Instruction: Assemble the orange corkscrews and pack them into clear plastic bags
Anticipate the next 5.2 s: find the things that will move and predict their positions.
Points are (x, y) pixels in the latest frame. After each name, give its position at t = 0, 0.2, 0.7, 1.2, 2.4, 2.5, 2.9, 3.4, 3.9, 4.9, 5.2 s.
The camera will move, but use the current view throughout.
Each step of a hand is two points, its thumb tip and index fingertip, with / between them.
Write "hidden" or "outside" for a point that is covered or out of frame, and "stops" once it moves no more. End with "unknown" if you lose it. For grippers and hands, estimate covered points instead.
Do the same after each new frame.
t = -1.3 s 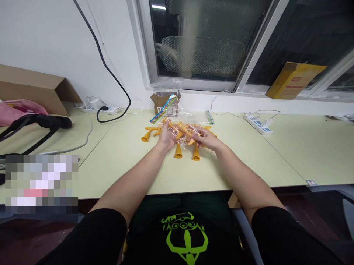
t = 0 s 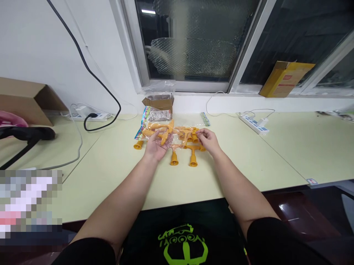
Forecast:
orange corkscrew: (193, 155) (193, 155) (202, 155) (197, 135) (181, 136) (180, 137) (175, 136) hidden hidden hidden hidden
orange corkscrew: hidden hidden hidden hidden hidden hidden (203, 137) (199, 142) (203, 131) (189, 130) (187, 131)
left hand: (160, 131)/(165, 128) (157, 130)/(163, 127) (157, 130)/(164, 128) (148, 130)/(161, 125) (158, 130)/(170, 127) (162, 131)/(174, 129) (168, 134)/(175, 133) (155, 131)/(166, 128) (154, 131)/(164, 128) (155, 132)/(166, 127) (159, 132)/(168, 127)
right hand: (195, 135)/(196, 135) (194, 144)/(195, 143) (195, 152)/(194, 149) (201, 131)/(203, 133) (187, 137)/(187, 137) (187, 136)/(188, 137) (181, 144)/(180, 137) (199, 142)/(202, 143) (203, 131)/(210, 123) (197, 131)/(196, 127) (195, 132)/(201, 130)

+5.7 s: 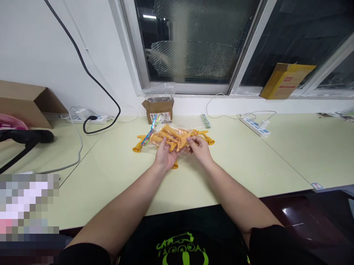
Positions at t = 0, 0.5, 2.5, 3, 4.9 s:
clear plastic bag with colorful header: (170, 138) (165, 138) (172, 139) (179, 141) (255, 141)
orange corkscrew: (209, 139) (205, 134) (191, 137) hidden hidden
left hand: (166, 137)/(176, 134) (161, 135)/(168, 131) (177, 140)/(174, 135) (176, 140)/(181, 138) (185, 157)/(185, 155)
right hand: (186, 137)/(188, 143) (206, 133)/(204, 132) (191, 137)/(199, 134) (196, 134)/(194, 134) unknown

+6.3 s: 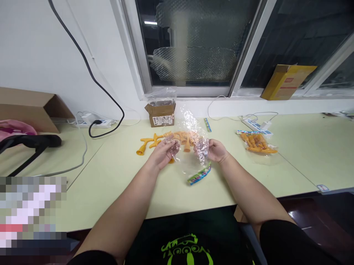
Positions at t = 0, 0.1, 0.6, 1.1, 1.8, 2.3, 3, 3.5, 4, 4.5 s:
clear plastic bag with colorful header: (191, 146) (186, 145) (162, 136) (164, 142) (168, 139) (167, 140) (165, 139) (169, 140) (174, 148) (176, 151)
orange corkscrew: (202, 138) (202, 138) (202, 138) (202, 138) (202, 138) (201, 138) (204, 153) (188, 147) (176, 144) hidden
left hand: (176, 140)/(174, 138) (171, 138)/(168, 135) (161, 141)/(164, 140) (171, 147)/(176, 148) (176, 153)/(178, 142) (171, 146)/(173, 146) (174, 148)/(180, 141) (179, 152)/(189, 142) (196, 162)/(208, 160) (188, 157)/(188, 139)
right hand: (207, 145)/(200, 144) (204, 144)/(200, 141) (203, 143)/(207, 130) (188, 154)/(186, 154) (179, 167)/(175, 160) (204, 140)/(202, 138) (199, 147)/(199, 145) (187, 144)/(187, 141) (189, 150)/(188, 146) (191, 149)/(193, 153)

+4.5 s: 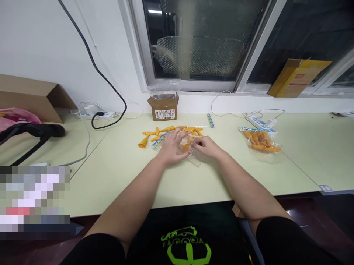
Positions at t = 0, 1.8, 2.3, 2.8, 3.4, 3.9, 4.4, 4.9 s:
clear plastic bag with colorful header: (177, 145) (173, 139) (166, 143) (167, 144) (169, 143) (166, 142) (168, 143) (169, 143)
orange corkscrew: hidden (189, 145) (171, 143) hidden hidden hidden hidden hidden
pair of orange corkscrews: hidden (193, 133) (193, 133) (193, 133) (192, 134) (203, 141) (220, 150) (229, 144)
left hand: (189, 152)/(190, 134) (184, 149)/(194, 140) (188, 153)/(201, 149) (186, 156)/(198, 154) (196, 159)/(198, 157) (193, 150)/(190, 154) (190, 149)/(190, 151) (190, 150)/(190, 152)
right hand: (193, 144)/(195, 148) (195, 150)/(185, 146) (182, 153)/(177, 141) unknown

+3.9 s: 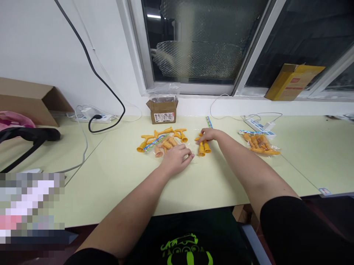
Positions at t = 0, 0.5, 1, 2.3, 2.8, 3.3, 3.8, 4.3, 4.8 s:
pair of orange corkscrews: (203, 145) (220, 154) (229, 147) (207, 155) (207, 154) (203, 159) (200, 159) (181, 148) hidden
left hand: (193, 154)/(190, 158) (190, 153)/(190, 155) (189, 154)/(190, 156) (187, 158)/(195, 152) (185, 164)/(197, 153) (185, 163)/(198, 151) (186, 166)/(200, 154) (191, 167)/(205, 163) (192, 167)/(205, 168)
right hand: (196, 145)/(200, 138) (214, 146)/(221, 149) (223, 138)/(226, 143) (211, 151)/(208, 155) (211, 152)/(210, 155) (201, 160)/(200, 161) (197, 158)/(198, 157) (190, 165)/(190, 151) (190, 155)/(195, 152)

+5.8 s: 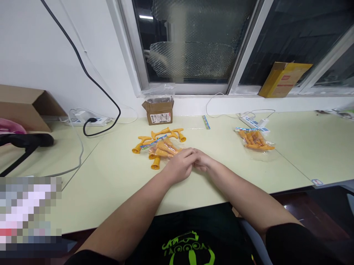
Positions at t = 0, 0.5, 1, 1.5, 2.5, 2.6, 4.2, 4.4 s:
clear plastic bag with colorful header: (165, 149) (163, 150) (164, 151) (166, 151) (164, 151) (163, 154) (184, 151) (187, 156)
orange corkscrew: (181, 135) (181, 135) (200, 134) (193, 145) (186, 149) hidden hidden hidden
left hand: (189, 163)/(200, 164) (188, 162)/(194, 162) (181, 153)/(187, 147) (179, 154)/(185, 144) (190, 155)/(195, 154) (192, 157)/(197, 157) (171, 137)/(164, 129) (181, 141)/(179, 137)
right hand: (181, 158)/(184, 159) (183, 134)/(180, 133) (196, 137)/(197, 130) (199, 143)/(198, 139) (182, 151)/(187, 158) (183, 149)/(185, 154) (201, 128)/(201, 128) (200, 130)/(202, 130)

